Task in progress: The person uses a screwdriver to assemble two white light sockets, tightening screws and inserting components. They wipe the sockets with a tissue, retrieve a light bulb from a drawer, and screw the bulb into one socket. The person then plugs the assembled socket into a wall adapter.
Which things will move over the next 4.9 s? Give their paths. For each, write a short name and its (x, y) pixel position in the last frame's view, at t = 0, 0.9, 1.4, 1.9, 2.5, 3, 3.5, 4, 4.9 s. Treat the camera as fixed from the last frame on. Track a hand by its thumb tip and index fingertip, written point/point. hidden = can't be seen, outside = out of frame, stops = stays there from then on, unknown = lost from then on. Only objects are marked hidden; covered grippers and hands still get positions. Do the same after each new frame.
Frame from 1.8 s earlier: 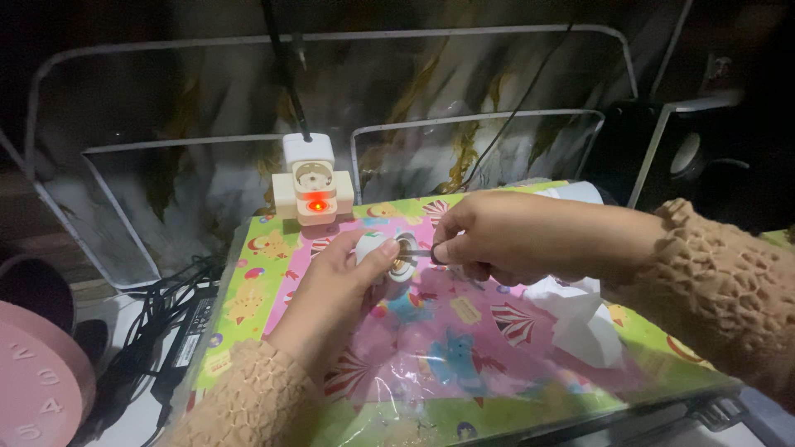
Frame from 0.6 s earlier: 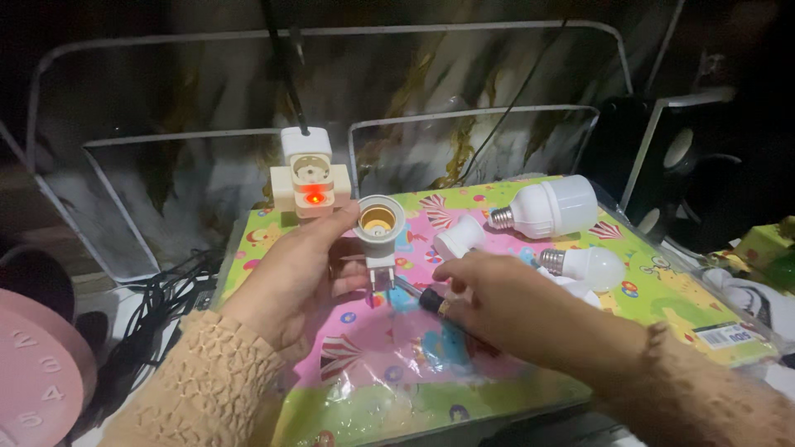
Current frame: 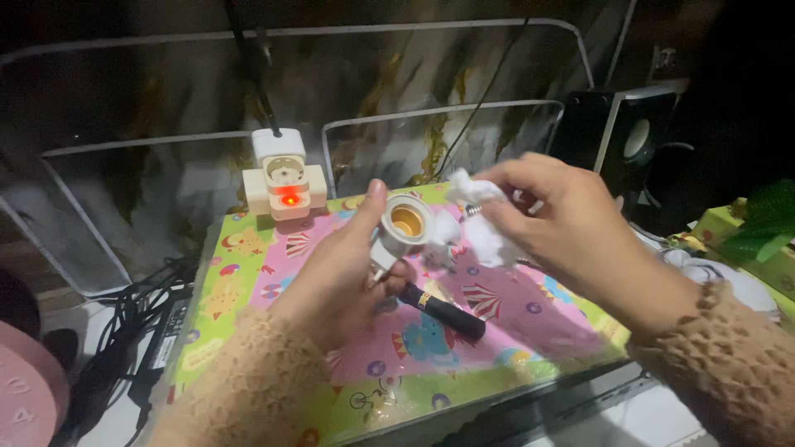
white plug-in light socket: (399, 230) (408, 214) (422, 223) (424, 228) (442, 229) (451, 231) (448, 239) (441, 245) (425, 207)
crumpled white tissue: (487, 223) (492, 190) (479, 186) (477, 209) (490, 205) (494, 195) (479, 194) (456, 208) (483, 205)
left hand: (374, 188)/(409, 229) (380, 180)/(416, 211) (399, 187)/(431, 211) (404, 187)/(431, 217) (418, 194)/(437, 227) (426, 223)/(445, 235) (425, 216)/(452, 241) (427, 228)/(454, 252) (394, 182)/(417, 189)
right hand: (481, 210)/(479, 197) (478, 156)/(470, 179) (456, 189)/(463, 197) (455, 210)/(469, 215) (464, 208)/(479, 207) (476, 202)/(484, 186) (456, 201)/(460, 185) (447, 221)/(447, 198) (455, 201)/(469, 198)

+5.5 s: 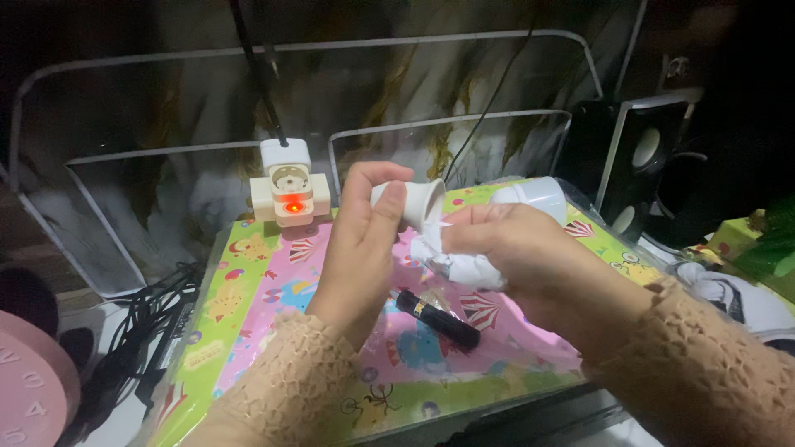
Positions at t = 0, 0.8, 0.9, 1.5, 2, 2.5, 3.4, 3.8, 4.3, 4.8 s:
white plug-in light socket: (416, 207) (422, 232) (413, 235) (372, 261) (336, 284) stops
white plug-in light socket: hidden hidden hidden (450, 243) (460, 228) (451, 198) (443, 218) (446, 264) (457, 273) (461, 280)
crumpled white tissue: (455, 258) (474, 217) (470, 225) (638, 194) (614, 211) (544, 172) (495, 174) (504, 263) (509, 278) (522, 277)
left hand: (397, 191)/(409, 185) (410, 230)/(396, 194) (397, 229)/(385, 196) (435, 222)/(431, 204) (467, 256)/(452, 223) (455, 218)/(450, 175) (451, 240)/(449, 198) (448, 295)/(453, 242) (460, 300)/(462, 246) (467, 305)/(465, 252)
right hand: (440, 236)/(435, 242) (446, 205)/(447, 211) (452, 213)/(450, 213) (629, 177)/(615, 183) (606, 197)/(590, 201) (528, 160)/(527, 155) (482, 165)/(483, 165) (507, 261)/(487, 251) (507, 285)/(491, 269) (506, 286)/(499, 267)

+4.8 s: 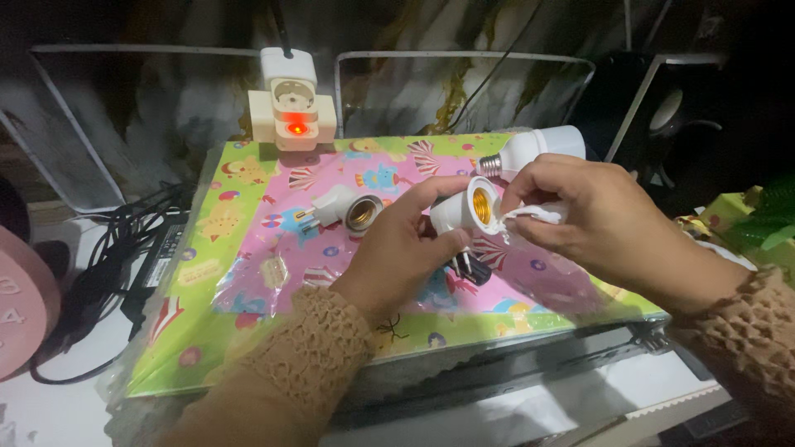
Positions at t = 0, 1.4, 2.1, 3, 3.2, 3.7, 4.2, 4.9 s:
white plug-in light socket: (468, 214) (467, 215) (462, 204) (467, 207) (461, 207) (457, 215) (445, 191) (608, 218)
crumpled white tissue: (532, 216) (522, 215) (542, 220) (534, 195) (518, 184) (451, 163) (562, 210) (698, 267)
left hand: (471, 239)/(475, 186) (471, 241)/(476, 194) (469, 229)/(472, 178) (471, 235)/(472, 191) (461, 223)/(474, 190) (441, 215)/(473, 200) (455, 207)/(458, 161) (610, 239)/(612, 175)
right hand: (513, 224)/(509, 204) (497, 201)/(494, 199) (508, 208)/(503, 200) (506, 206)/(518, 200) (498, 193)/(503, 178) (470, 174)/(468, 162) (483, 189)/(480, 165) (693, 254)/(670, 242)

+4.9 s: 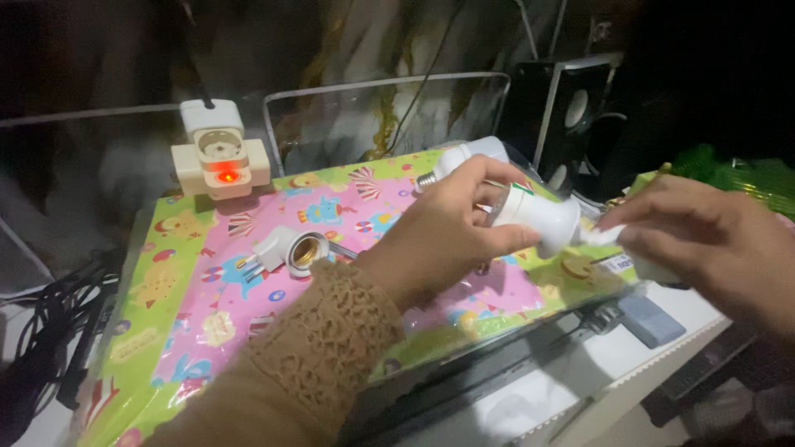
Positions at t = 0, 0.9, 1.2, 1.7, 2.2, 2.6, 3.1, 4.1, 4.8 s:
white plug-in light socket: (534, 221) (463, 244) (460, 246) (425, 216) (433, 174) (416, 174) (452, 199) (408, 164) (414, 186)
crumpled white tissue: (627, 248) (555, 232) (511, 247) (524, 237) (467, 209) (456, 184) (464, 165) (464, 207) (472, 206)
left hand: (539, 241)/(532, 180) (454, 250)/(451, 231) (452, 245)/(441, 218) (423, 208)/(413, 199) (416, 170)/(420, 161) (424, 184)/(411, 154) (458, 200)/(429, 140) (391, 173)/(394, 169) (408, 179)/(425, 188)
right hand: (620, 237)/(600, 229) (550, 219)/(537, 215) (508, 240)/(495, 235) (517, 226)/(506, 223) (465, 196)/(456, 185) (460, 170)/(461, 160) (451, 146)/(452, 153) (451, 176)/(441, 162) (449, 190)/(448, 189)

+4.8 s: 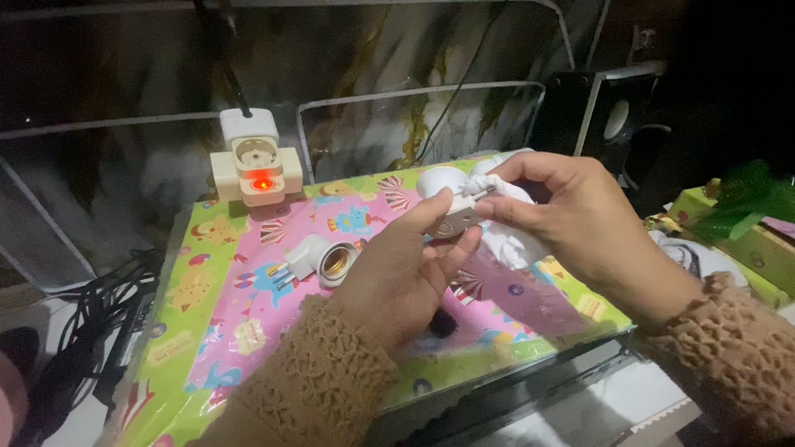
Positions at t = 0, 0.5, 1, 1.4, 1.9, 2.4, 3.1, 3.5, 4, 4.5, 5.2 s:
white plug-in light socket: (448, 200) (437, 198) (441, 185) (465, 188) (454, 204) (460, 192) (349, 173) (361, 180) (420, 213) (465, 200) (482, 212)
black-handled screwdriver: (441, 323) (441, 323) (441, 323) (441, 323) (441, 323) (441, 323) (441, 323) (420, 275) (555, 185) (544, 216) (599, 270)
crumpled white tissue: (508, 223) (544, 197) (525, 232) (543, 210) (515, 231) (529, 214) (429, 262) (497, 274) stops
left hand: (443, 193)/(459, 202) (422, 185)/(445, 184) (437, 185)/(431, 179) (446, 187)/(466, 178) (433, 191)/(461, 193) (434, 181)/(474, 194) (325, 165)/(355, 172) (333, 167)/(368, 174) (409, 181)/(424, 210) (448, 183)/(463, 185) (469, 183)/(485, 212)
right hand: (485, 206)/(484, 204) (529, 165)/(525, 160) (503, 200)/(496, 199) (512, 180)/(489, 177) (502, 205)/(500, 195) (508, 202)/(506, 187) (414, 253)/(418, 228) (432, 273)/(423, 239) (540, 192)/(535, 196) (546, 202)/(523, 224) (591, 267)/(591, 275)

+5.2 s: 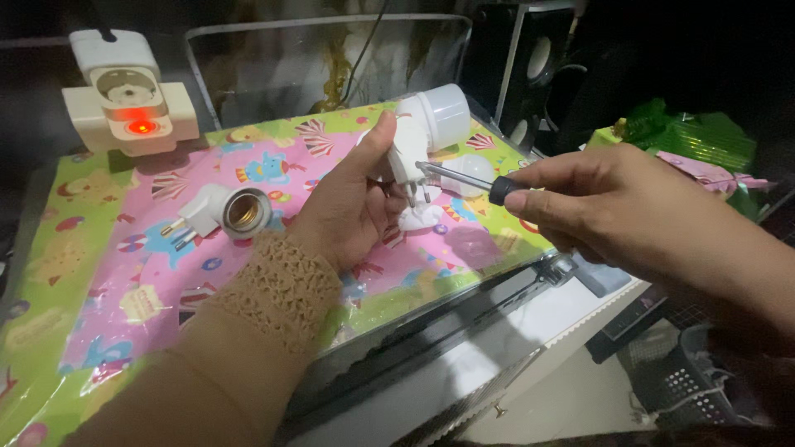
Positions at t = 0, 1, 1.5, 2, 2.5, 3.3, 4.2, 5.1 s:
white plug-in light socket: (402, 151) (403, 169) (390, 159) (386, 157) (391, 164) (393, 168) (409, 178) (407, 178)
black-handled screwdriver: (508, 192) (499, 208) (499, 165) (490, 156) (488, 183) (484, 184) (494, 221) (484, 215)
left hand: (385, 119)/(406, 152) (404, 133)/(412, 157) (364, 118)/(394, 158) (369, 119)/(392, 154) (389, 127)/(403, 151) (390, 135)/(402, 161) (425, 149)/(423, 160) (419, 149)/(417, 154)
right hand: (507, 200)/(508, 209) (503, 208)/(529, 226) (507, 183)/(513, 171) (503, 171)/(513, 154) (504, 185)/(519, 191) (477, 210)/(491, 173) (490, 233)/(504, 241) (482, 219)/(483, 228)

